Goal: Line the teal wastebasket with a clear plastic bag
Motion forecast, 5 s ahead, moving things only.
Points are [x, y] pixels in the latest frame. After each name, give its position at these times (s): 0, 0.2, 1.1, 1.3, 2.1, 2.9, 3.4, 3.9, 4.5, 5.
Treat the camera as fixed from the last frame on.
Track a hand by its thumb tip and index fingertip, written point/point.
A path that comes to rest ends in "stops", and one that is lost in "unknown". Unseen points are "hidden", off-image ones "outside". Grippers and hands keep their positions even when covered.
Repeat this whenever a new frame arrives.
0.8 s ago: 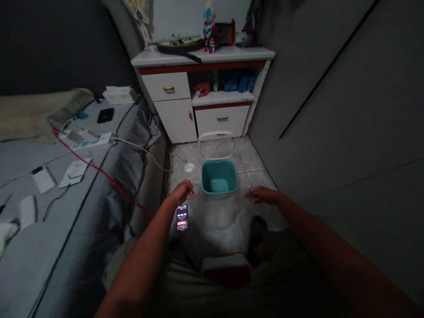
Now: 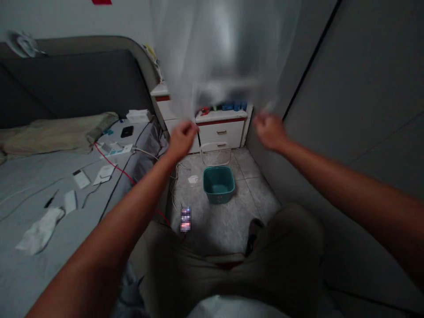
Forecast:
clear plastic bag: [222, 182] [224, 173] [227, 205] [227, 215] [214, 214] [218, 182] [215, 180] [219, 180] [222, 159] [222, 167]
white hinged wastebasket rim: [215, 154] [215, 154] [215, 154] [215, 154] [218, 178] [217, 156] stops

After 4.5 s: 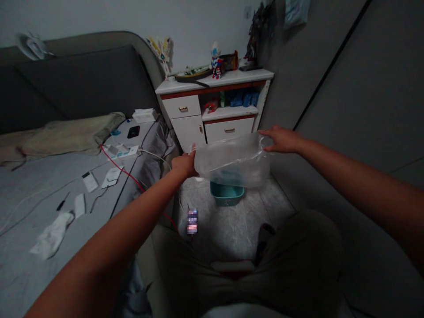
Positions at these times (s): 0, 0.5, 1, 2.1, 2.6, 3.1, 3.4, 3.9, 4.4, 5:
clear plastic bag: [232, 161] [231, 169] [236, 171] [222, 175] [226, 180] [227, 183] stops
left hand: [200, 176]/[194, 144] [204, 191]/[203, 160] [208, 192]/[208, 162] [206, 182]/[205, 160] [208, 185]/[207, 167] [208, 185]/[209, 175] [203, 182]/[207, 178] [207, 186]/[211, 182] [209, 188]/[209, 189] [208, 199]/[209, 200]
right hand: [262, 151]/[258, 133] [260, 173]/[256, 153] [261, 167]/[262, 156] unknown

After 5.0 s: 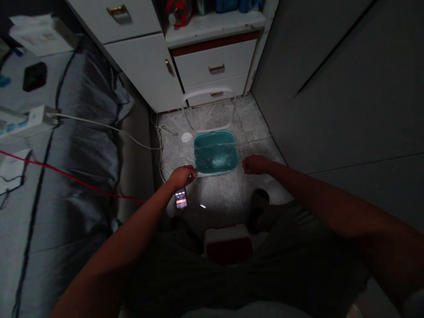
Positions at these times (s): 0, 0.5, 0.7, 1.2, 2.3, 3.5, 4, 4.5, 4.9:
left hand: [192, 177]/[194, 179] [191, 171]/[193, 166] [188, 162]/[188, 159] [190, 147]/[190, 147] [192, 135]/[192, 138] [206, 179]/[212, 180] [206, 179]/[211, 178] [206, 177]/[212, 177] [206, 164]/[208, 159]
right hand: [247, 172]/[247, 172] [239, 164]/[241, 162] [243, 158]/[241, 156] [233, 143]/[234, 141] [233, 133]/[235, 137] unknown

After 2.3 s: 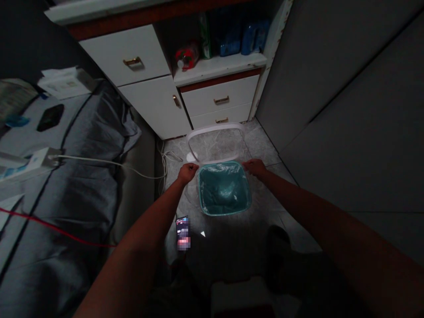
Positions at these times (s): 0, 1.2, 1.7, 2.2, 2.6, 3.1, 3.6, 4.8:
left hand: [198, 165]/[198, 168] [213, 221]/[220, 220] [213, 220]/[218, 217] [213, 218]/[220, 216] [214, 204]/[216, 196] [204, 171]/[205, 166] [203, 164]/[204, 166] [202, 167]/[200, 166]

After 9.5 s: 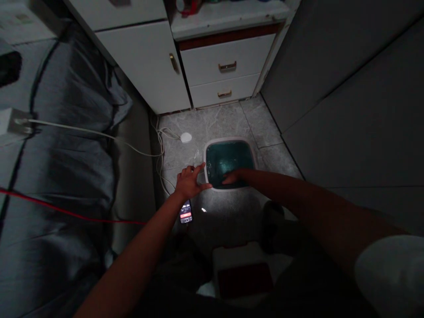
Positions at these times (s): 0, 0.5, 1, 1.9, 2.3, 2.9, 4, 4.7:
clear plastic bag: hidden [228, 164] [229, 166] [234, 171] stops
white hinged wastebasket rim: [230, 163] [231, 164] [232, 168] [239, 176] [239, 176] [239, 176] [230, 164] [228, 115]
left hand: [210, 184]/[203, 164] [210, 184]/[203, 164] [210, 184]/[204, 166] [195, 153]/[166, 112] [195, 143]/[149, 87] [196, 147]/[183, 135] [208, 206]/[208, 199] [208, 200]/[209, 184]

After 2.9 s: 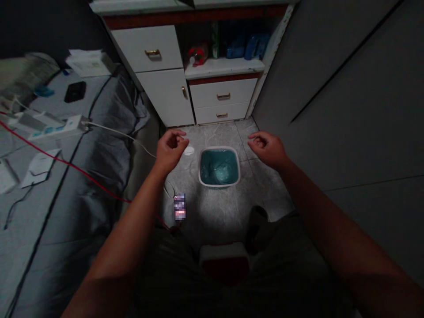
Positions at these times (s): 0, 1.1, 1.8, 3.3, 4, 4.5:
clear plastic bag: [219, 167] [219, 167] [219, 167] [219, 167] [219, 166] [220, 152]
white hinged wastebasket rim: [219, 167] [217, 162] [217, 128] stops
left hand: [191, 141]/[184, 135] [198, 194]/[199, 191] [199, 191]/[202, 180] [194, 174]/[196, 170] [187, 158]/[188, 159] [190, 153]/[191, 152]
right hand: [247, 144]/[247, 138] [237, 179]/[236, 177] [234, 123]/[229, 114] unknown

